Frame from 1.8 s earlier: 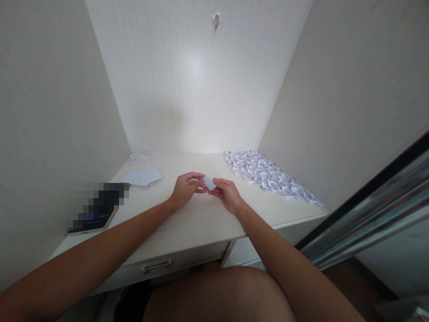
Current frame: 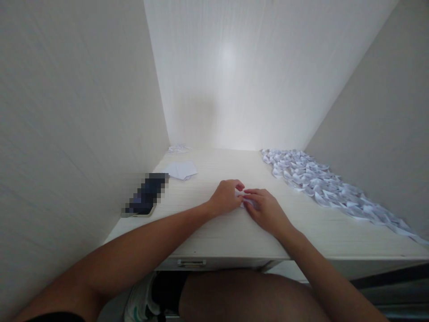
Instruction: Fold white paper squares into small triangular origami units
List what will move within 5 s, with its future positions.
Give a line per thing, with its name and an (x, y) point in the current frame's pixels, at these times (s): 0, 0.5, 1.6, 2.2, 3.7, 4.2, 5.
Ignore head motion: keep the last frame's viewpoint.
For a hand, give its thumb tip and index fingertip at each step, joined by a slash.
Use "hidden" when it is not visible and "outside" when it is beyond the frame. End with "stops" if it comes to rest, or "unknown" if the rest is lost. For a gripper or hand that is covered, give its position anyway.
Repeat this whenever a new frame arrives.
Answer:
right hand: (245, 201)/(240, 198) (244, 202)/(238, 198) (246, 202)/(239, 192) (248, 203)/(245, 198) (249, 202)/(242, 201) (249, 204)/(245, 204) (247, 202)/(247, 206)

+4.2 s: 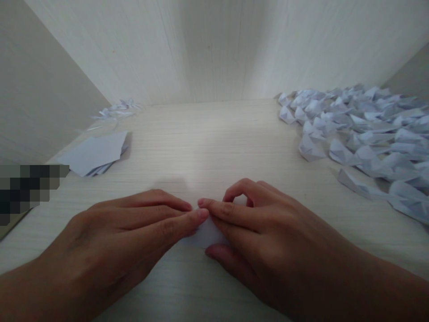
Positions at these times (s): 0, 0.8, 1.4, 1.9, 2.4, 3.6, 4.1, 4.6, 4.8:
small folded white paper: (206, 233) (207, 232) (205, 231) (203, 231) (199, 231) (216, 219) (220, 223) (226, 228) (223, 228)
left hand: (175, 234)/(215, 223) (175, 236)/(217, 226) (177, 231)/(210, 227) (205, 283)/(219, 231) outside/(216, 218) (231, 317)/(208, 208) (219, 295)/(206, 229) (202, 250)/(201, 240) (200, 242)/(201, 236)
right hand: (215, 248)/(206, 242) (209, 244)/(211, 248) (211, 242)/(211, 238) (211, 248)/(215, 242) (216, 241)/(198, 231) (222, 198)/(219, 198) (220, 208)/(217, 211) (234, 199)/(226, 194) (232, 200)/(225, 193)

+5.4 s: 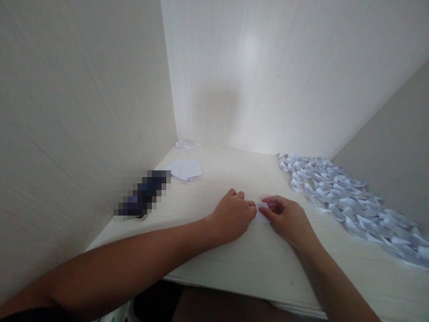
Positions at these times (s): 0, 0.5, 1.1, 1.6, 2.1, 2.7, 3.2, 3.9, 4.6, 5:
small folded white paper: (261, 213) (260, 212) (258, 212) (258, 213) (260, 214) (260, 214) (259, 216) (258, 219) (262, 223) (263, 225)
left hand: (252, 213)/(250, 215) (253, 213)/(251, 214) (257, 213)/(257, 215) (257, 214)/(258, 215) (258, 213)/(260, 217) (258, 212)/(261, 214) (260, 220)/(260, 211) (257, 222)/(259, 213) (264, 230)/(262, 213) (265, 230)/(262, 211)
right hand: (262, 207)/(262, 202) (266, 212)/(259, 206) (266, 216)/(254, 211) (264, 218)/(252, 213) (268, 217)/(256, 212) (268, 218)/(255, 213) (267, 217)/(256, 213) (268, 225)/(258, 212) (270, 234)/(263, 217) (268, 233)/(263, 216)

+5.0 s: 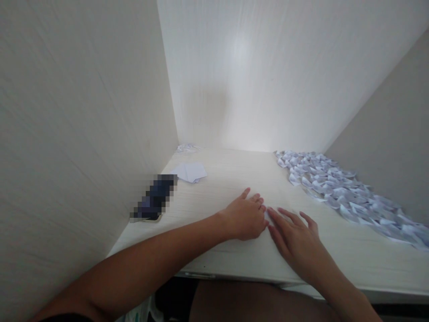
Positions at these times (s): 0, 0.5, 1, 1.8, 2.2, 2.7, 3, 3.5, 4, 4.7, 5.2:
small folded white paper: (267, 217) (268, 218) (269, 218) (263, 226) (269, 196) (263, 185) (265, 187) (265, 187) (268, 188) (268, 193) (265, 193)
left hand: (269, 222)/(265, 206) (267, 211)/(261, 212) (266, 214)/(263, 216) (263, 222)/(257, 218) (268, 202)/(262, 196) (266, 190)/(259, 178) (268, 193)/(260, 180) (270, 194)/(260, 181) (272, 196)/(265, 189) (270, 190)/(252, 184) (267, 189)/(250, 183)
right hand: (272, 225)/(267, 210) (272, 225)/(268, 213) (273, 220)/(269, 216) (275, 221)/(271, 213) (270, 203)/(271, 195) (266, 189)/(263, 178) (270, 191)/(265, 181) (267, 192)/(267, 185) (268, 194)/(267, 191) (268, 192)/(282, 192) (273, 192)/(283, 191)

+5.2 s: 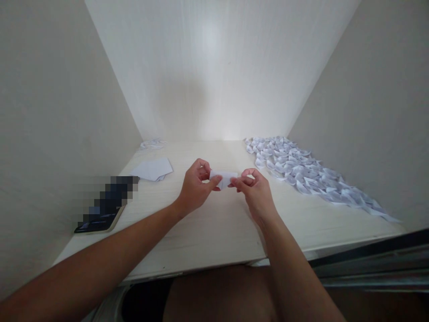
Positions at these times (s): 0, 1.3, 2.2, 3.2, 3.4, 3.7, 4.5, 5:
small folded white paper: (225, 180) (223, 183) (230, 186) (229, 181) (231, 178) (231, 176) (230, 182) (234, 183)
left hand: (224, 175)/(210, 172) (230, 184)/(219, 176) (223, 171)/(222, 179) (224, 178)/(220, 185) (226, 177)/(222, 184) (226, 174)/(222, 181) (226, 178)/(222, 175) (225, 190)/(229, 184)
right hand: (230, 178)/(242, 175) (228, 183)/(230, 182) (228, 184)/(230, 181) (233, 177)/(239, 179) (238, 174)/(243, 176) (243, 173)/(241, 176) (238, 177)/(240, 177) (240, 178)/(244, 178)

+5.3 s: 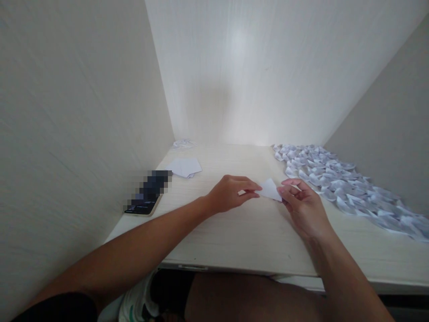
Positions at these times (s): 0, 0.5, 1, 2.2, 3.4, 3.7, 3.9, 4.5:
small folded white paper: (269, 190) (267, 187) (268, 185) (269, 180) (262, 177) (265, 173) (267, 172) (266, 176)
left hand: (260, 196)/(263, 192) (263, 193)/(262, 188) (262, 189)/(261, 187) (264, 186)/(263, 183) (262, 176)/(242, 176) (260, 170)/(244, 170) (259, 172)/(249, 170) (262, 178)/(253, 173)
right hand: (277, 186)/(283, 184) (280, 186)/(279, 185) (278, 189)/(276, 189) (275, 186)/(279, 185) (270, 181)/(282, 184) (275, 179)/(283, 184) (278, 178)/(283, 180) (274, 180)/(275, 181)

